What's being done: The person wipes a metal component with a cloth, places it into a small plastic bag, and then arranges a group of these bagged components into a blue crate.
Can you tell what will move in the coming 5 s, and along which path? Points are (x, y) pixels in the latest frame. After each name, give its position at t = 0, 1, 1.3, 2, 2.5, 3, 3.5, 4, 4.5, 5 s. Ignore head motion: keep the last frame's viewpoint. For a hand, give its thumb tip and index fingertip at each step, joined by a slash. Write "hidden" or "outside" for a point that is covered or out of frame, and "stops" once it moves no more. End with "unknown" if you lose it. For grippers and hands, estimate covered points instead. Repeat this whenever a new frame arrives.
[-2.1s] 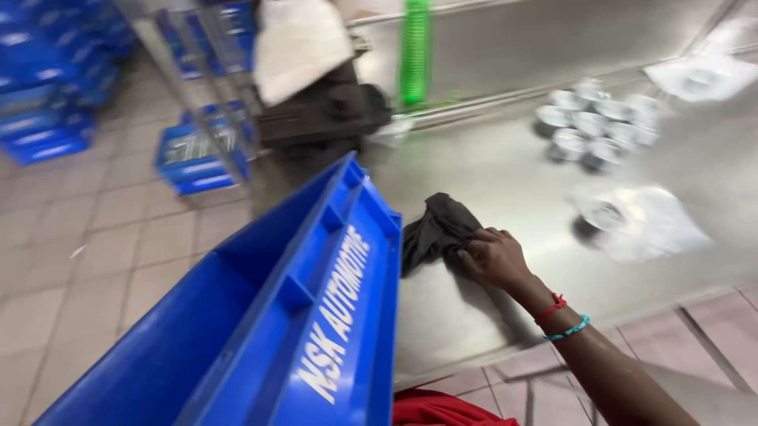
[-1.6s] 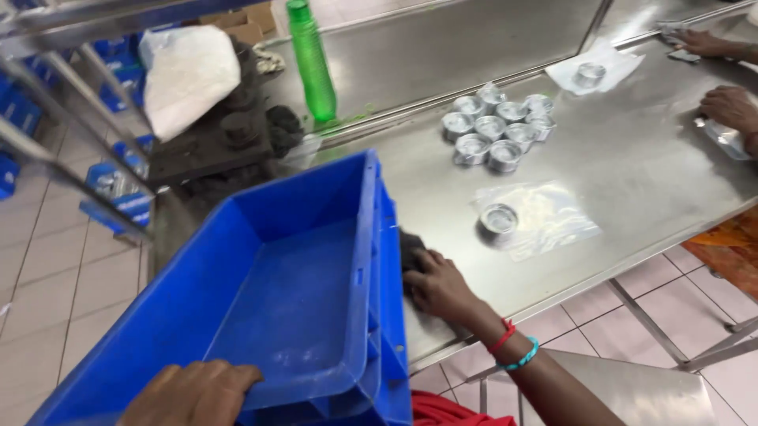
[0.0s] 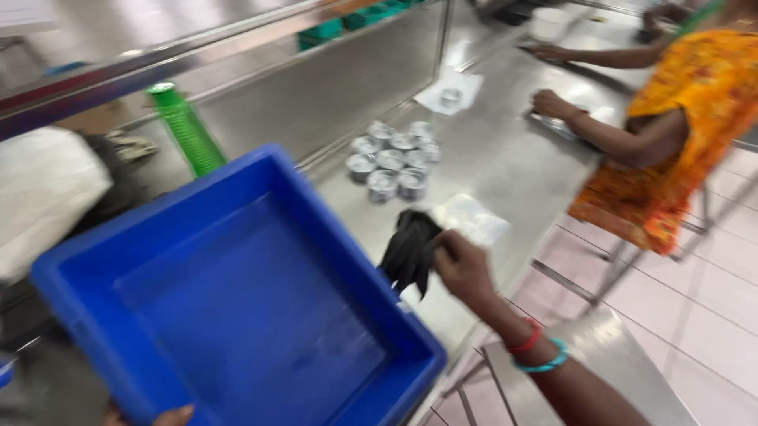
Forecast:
blue plastic crate: hidden (223, 308) (228, 313) (245, 286) (235, 285) (214, 302) (226, 368) (230, 347) (224, 348) (231, 351)
dark grey cloth: (411, 251) (302, 221) (285, 343) (294, 269) (355, 299) (279, 422) (282, 405) (285, 390) (361, 305) outside
right hand: (437, 254)/(435, 246) (310, 242)/(302, 214) (302, 351)/(282, 339) (318, 292)/(312, 281) (360, 299)/(347, 274) outside/(272, 414) unknown

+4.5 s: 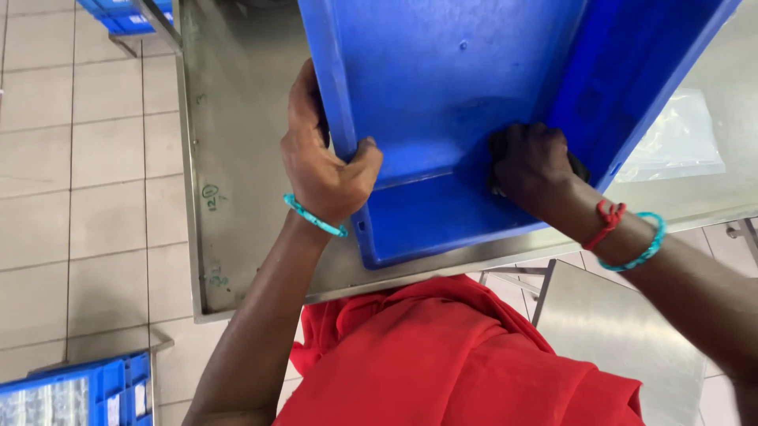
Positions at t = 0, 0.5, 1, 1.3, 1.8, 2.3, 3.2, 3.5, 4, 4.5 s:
blue plastic crate: (486, 83) (504, 89) (480, 86) (438, 135) (450, 151) (497, 158) stops
dark grey cloth: (521, 160) (381, 212) (508, 234) (652, 199) (693, 227) (563, 146) (316, 160) (340, 163) (295, 194) outside
left hand: (364, 137)/(317, 64) (356, 138)/(314, 65) (342, 125)/(317, 60) (321, 128)/(319, 102) (325, 158)/(311, 119) (283, 164)/(210, 92) (224, 163)/(226, 151) (330, 205)/(297, 128) (280, 198)/(272, 158) (238, 208)/(214, 171)
right hand: (496, 188)/(505, 158) (403, 234)/(368, 204) (508, 223)/(486, 203) (628, 200)/(625, 174) (668, 200)/(647, 175) (563, 67)/(505, 41) (369, 121)/(350, 105) (351, 140)/(335, 124) (325, 224)/(285, 183) (303, 50)/outside

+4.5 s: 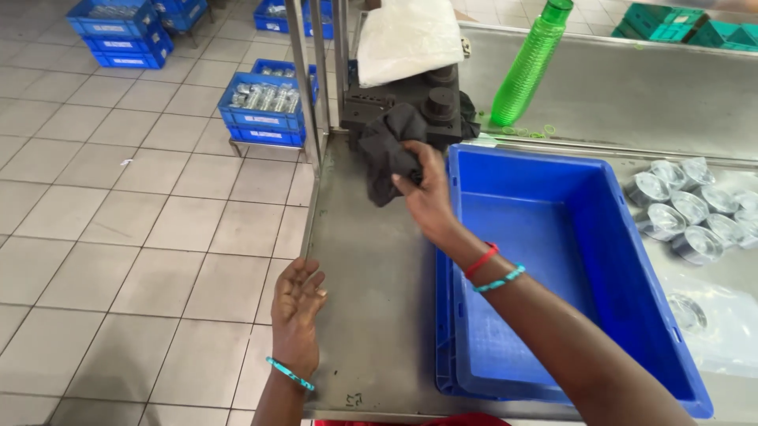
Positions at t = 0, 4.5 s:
dark grey cloth: (391, 150) (372, 213)
left hand: (319, 294)/(304, 260) (320, 381)/(302, 346)
right hand: (392, 183)/(399, 152) (411, 144)/(407, 134)

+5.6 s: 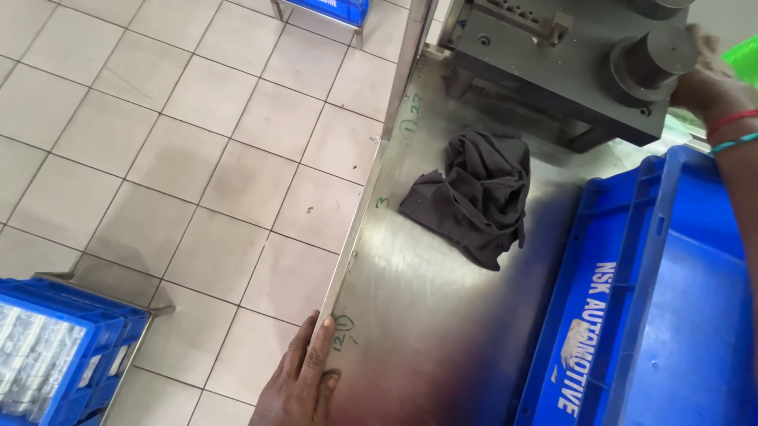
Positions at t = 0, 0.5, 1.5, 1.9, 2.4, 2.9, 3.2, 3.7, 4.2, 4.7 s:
small clear plastic bag: (685, 125) (669, 169) outside outside outside outside outside outside outside outside
left hand: (333, 370)/(328, 315) (331, 370)/(328, 316) (333, 330)/(338, 277) outside outside outside outside outside outside outside
right hand: (642, 88)/(647, 61) (660, 151)/(663, 117) outside outside outside outside outside outside outside outside

